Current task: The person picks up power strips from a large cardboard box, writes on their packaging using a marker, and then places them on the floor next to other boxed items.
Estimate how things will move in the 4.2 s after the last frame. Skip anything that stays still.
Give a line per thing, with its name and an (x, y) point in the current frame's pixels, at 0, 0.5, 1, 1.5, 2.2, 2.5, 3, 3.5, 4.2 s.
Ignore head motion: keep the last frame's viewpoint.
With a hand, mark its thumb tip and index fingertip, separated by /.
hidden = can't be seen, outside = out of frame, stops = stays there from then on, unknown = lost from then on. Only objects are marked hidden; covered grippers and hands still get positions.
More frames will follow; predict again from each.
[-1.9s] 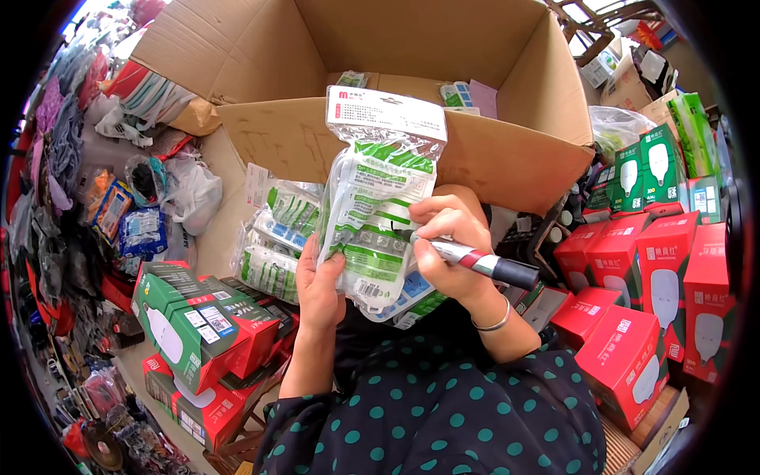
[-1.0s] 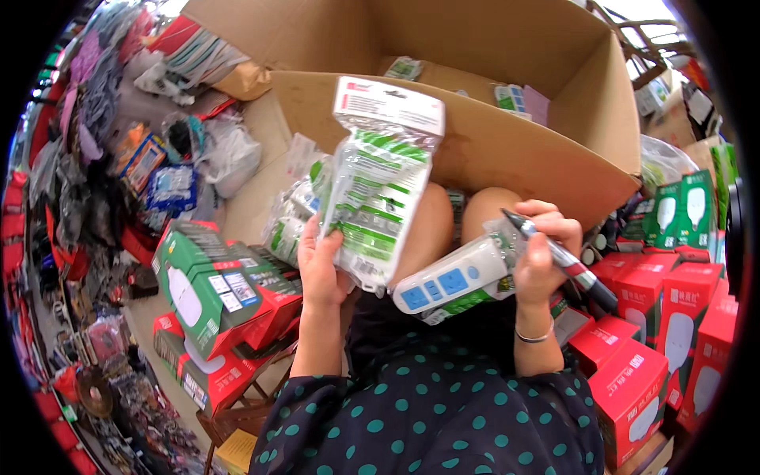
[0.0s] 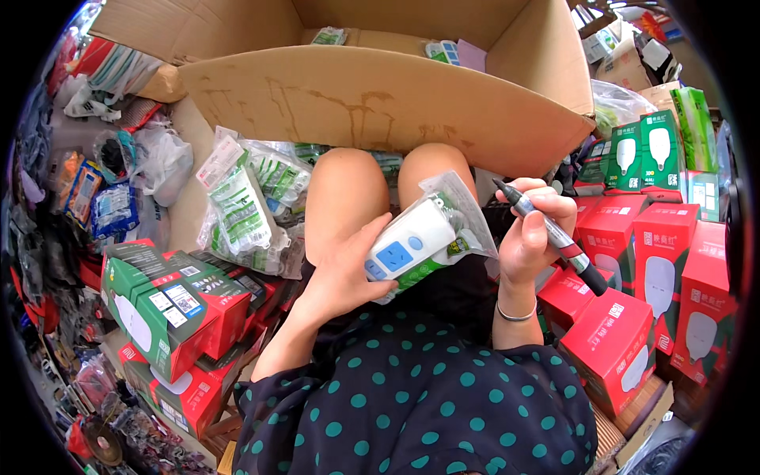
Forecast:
black marker with red and white label: (553, 235) (568, 241) (463, 261) (453, 264) (469, 252) (523, 221) (552, 186) (560, 105) hidden
packaged power strip with green and white header: (422, 240) (391, 170) (351, 198) (340, 198) (332, 198) (227, 219) (228, 211) stops
wide packaged white power strip: hidden (392, 56) (392, 56) (392, 56) (392, 56) (392, 56) (392, 56) (392, 56) (373, 101)
left hand: (394, 287)/(389, 220) (348, 183)/(367, 154) (367, 198)/(396, 204) (355, 205)/(384, 188) (329, 205)/(390, 194) (216, 229)/(242, 198) (231, 244)/(207, 244) outside (383, 103)/(364, 110)
right hand: (534, 215)/(537, 199) (557, 227)/(556, 208) (407, 241)/(410, 232) (395, 255)/(393, 247) (415, 240)/(424, 234) (496, 208)/(498, 197) (521, 167)/(528, 161) (543, 86)/(551, 77) (591, 109)/(580, 98)

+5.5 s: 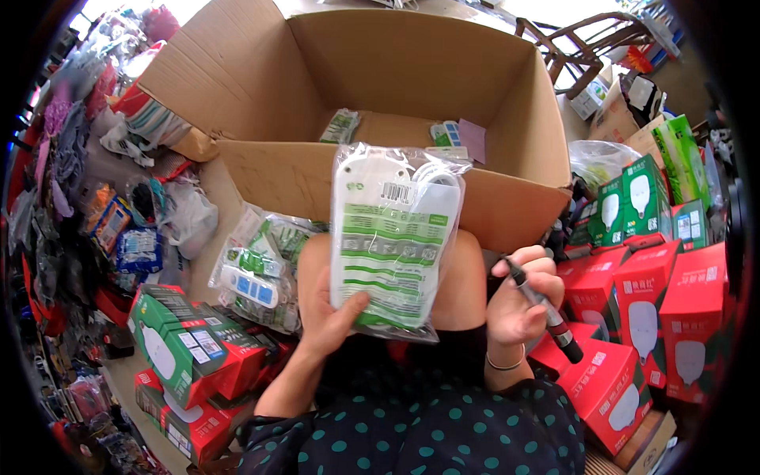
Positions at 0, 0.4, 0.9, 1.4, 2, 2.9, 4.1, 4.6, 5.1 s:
black marker with red and white label: (544, 308) (470, 300) (463, 306) (494, 301) (512, 281) (512, 273) (469, 239) (510, 247) (528, 241)
wide packaged white power strip: (392, 241) (425, 274) (426, 275) (422, 274) (248, 278) (269, 287) hidden hidden hidden
wide packaged power strip with blue sockets: (449, 153) (449, 153) (449, 153) (449, 153) (449, 153) (449, 153) (449, 153) (449, 153) (454, 184)
large open cardboard box: (394, 128) (394, 128) (394, 128) (394, 128) (394, 128) (394, 128) (408, 139) (429, 143) (430, 138)
left hand: (369, 292)/(357, 268) (403, 313)/(395, 299) (403, 313)/(395, 300) (395, 309)/(389, 296) (251, 299)/(249, 296) (323, 224)/(281, 226) (250, 117)/(234, 96) (423, 171)/(419, 162) (435, 209)/(428, 208)
right hand: (543, 319)/(528, 275) (434, 289)/(438, 280) (423, 290)/(428, 286) (462, 280)/(465, 275) (497, 263)/(496, 256) (496, 255)/(494, 248) (470, 235)/(469, 226) (480, 243)/(500, 235) (503, 253)/(505, 226)

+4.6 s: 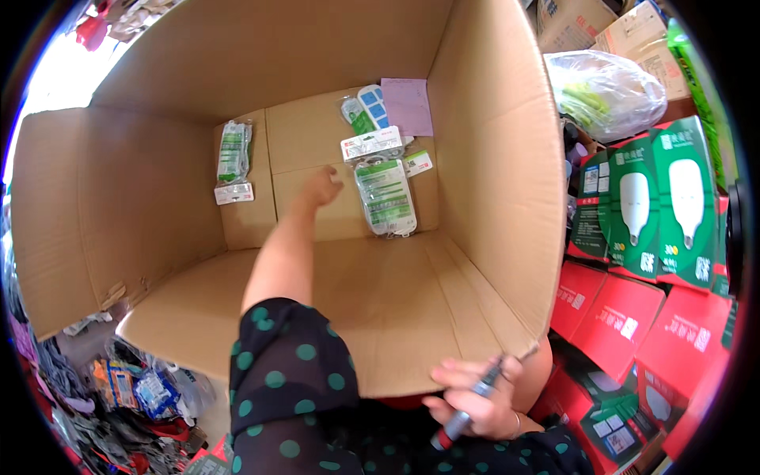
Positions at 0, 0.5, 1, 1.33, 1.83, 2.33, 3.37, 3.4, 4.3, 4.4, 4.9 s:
black marker with red and white label: (471, 401) (497, 400) (485, 396) (473, 373) outside (392, 459) (463, 443) (462, 440) (441, 360) (436, 372) (468, 384)
wide packaged power strip with blue sockets: (382, 190) (389, 190) (400, 171) (247, 248) (250, 474) outside (215, 445) (215, 441) hidden hidden hidden
large open cardboard box: (318, 178) (316, 168) (320, 171) (284, 155) (266, 182) (266, 182) (266, 182) (266, 182) (299, 178) (306, 169) (329, 163)
left hand: (340, 186)/(332, 173) (382, 209)/(373, 208) (397, 190)/(391, 171) (250, 250)/(263, 246) (263, 455)/(240, 417) (307, 470)/(280, 443) (228, 428)/(216, 410) (223, 424)/(213, 407) (144, 240)/(130, 207) (209, 163)/(215, 138) (387, 165)/(370, 156)
right hand: (428, 399)/(452, 394) (459, 419)/(454, 399) (443, 388)/(466, 393) (453, 351)/(474, 354) outside (346, 453)/(346, 452) (426, 432)/(425, 424) (427, 430)/(426, 421) (440, 332)/(432, 327) (437, 354)/(435, 348) (463, 397)/(458, 391)

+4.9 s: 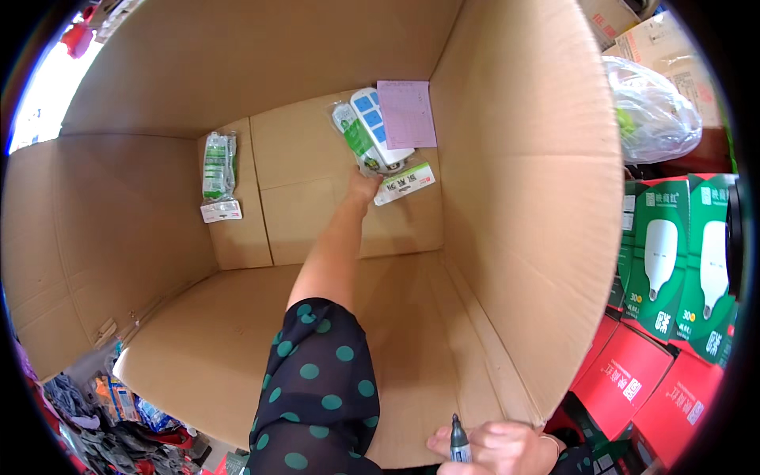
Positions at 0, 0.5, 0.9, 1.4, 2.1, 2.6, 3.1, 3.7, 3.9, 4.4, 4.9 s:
black marker with red and white label: (461, 457) (464, 449) (467, 448) (471, 440) outside outside outside outside outside outside (377, 406)
wide packaged power strip with blue sockets: (375, 138) (377, 133) (379, 134) (261, 233) outside outside outside outside outside (227, 434) (246, 446)
large open cardboard box: (315, 190) (314, 184) (309, 188) (282, 203) (241, 229) stops
left hand: (383, 179)/(364, 168) (387, 161)/(377, 164) (402, 153)/(395, 166) (242, 188)/(241, 192) outside outside/(250, 452) (300, 473)/(260, 454) (298, 473)/(258, 455) outside/(254, 456) (230, 427)/(214, 421) (185, 400)/(141, 405)
right hand: (456, 467)/(450, 465) outside/(457, 470) outside/(455, 470) (452, 433)/(458, 431) outside outside outside outside outside outside (370, 392)/(352, 412)

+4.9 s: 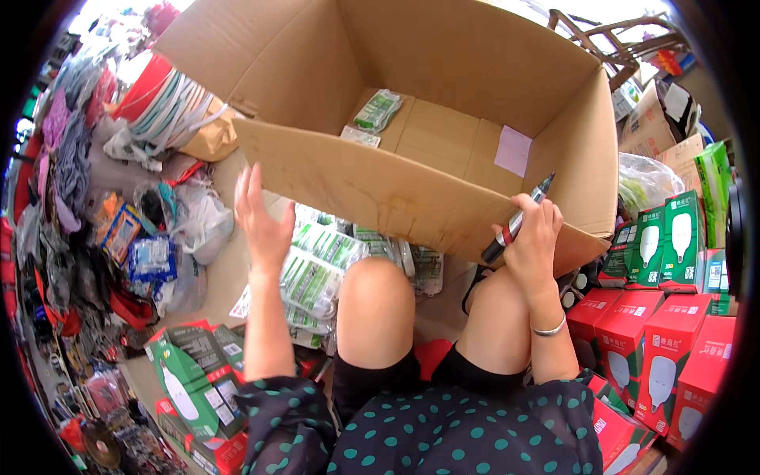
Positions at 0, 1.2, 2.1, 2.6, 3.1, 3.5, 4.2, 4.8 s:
black marker with red and white label: (518, 220) (492, 250) (529, 222) (559, 247) (431, 335) (492, 318) (482, 365) (481, 358)
narrow packaged power strip with blue sockets: (374, 115) (387, 112) (398, 115) (389, 43) (333, 324) (427, 276) (398, 280) (405, 282)
large open cardboard box: (430, 137) (448, 131) (459, 129) (474, 113) stops
left hand: (288, 206)/(257, 168) (389, 119)/(378, 112) (378, 100)/(381, 104) (295, 10)/(327, 10) (245, 284)/(267, 285) (325, 224)/(341, 218) (365, 328)/(397, 286) (378, 330)/(401, 290)
right hand: (504, 225)/(519, 199) (494, 261)/(493, 239) (515, 226)/(525, 210) (523, 233)/(558, 218) (411, 345)/(400, 305) (478, 325)/(454, 291) (453, 360)/(445, 337) (444, 329)/(452, 333)

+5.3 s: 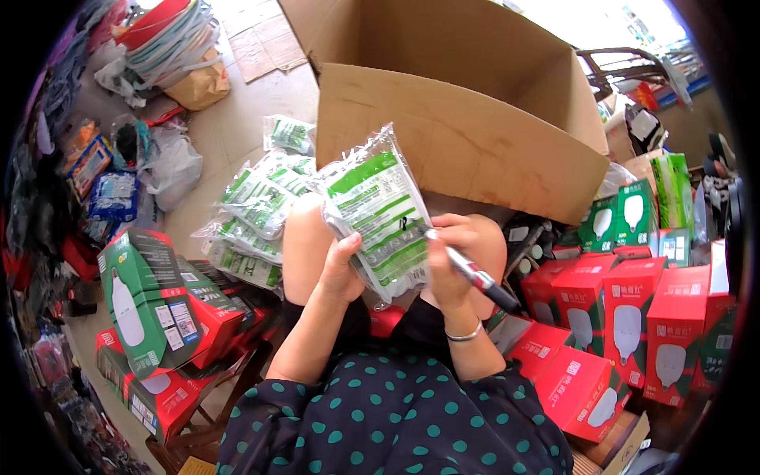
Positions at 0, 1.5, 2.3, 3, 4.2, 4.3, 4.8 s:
black marker with red and white label: (468, 268) (475, 180) (488, 187) (507, 212) hidden hidden (517, 197)
large open cardboard box: (451, 89) (457, 113) (442, 107) (451, 107) (475, 103) (474, 104) (446, 101)
pink paper slip: (509, 110) (509, 110) (509, 110) (509, 110) (469, 160) (470, 158) (460, 45)
left hand: (358, 234)/(380, 210) (438, 181)/(449, 155) (402, 65)/(404, 66) (463, 123)/(462, 120) (467, 181)/(458, 177) (468, 176)/(459, 169) (444, 47)/(439, 44)
right hand: (431, 239)/(442, 234) (475, 183)/(477, 169) (480, 189)/(491, 175) (504, 217)/(506, 208) (531, 204)/(537, 212) (529, 209)/(536, 216) (501, 207)/(517, 184)

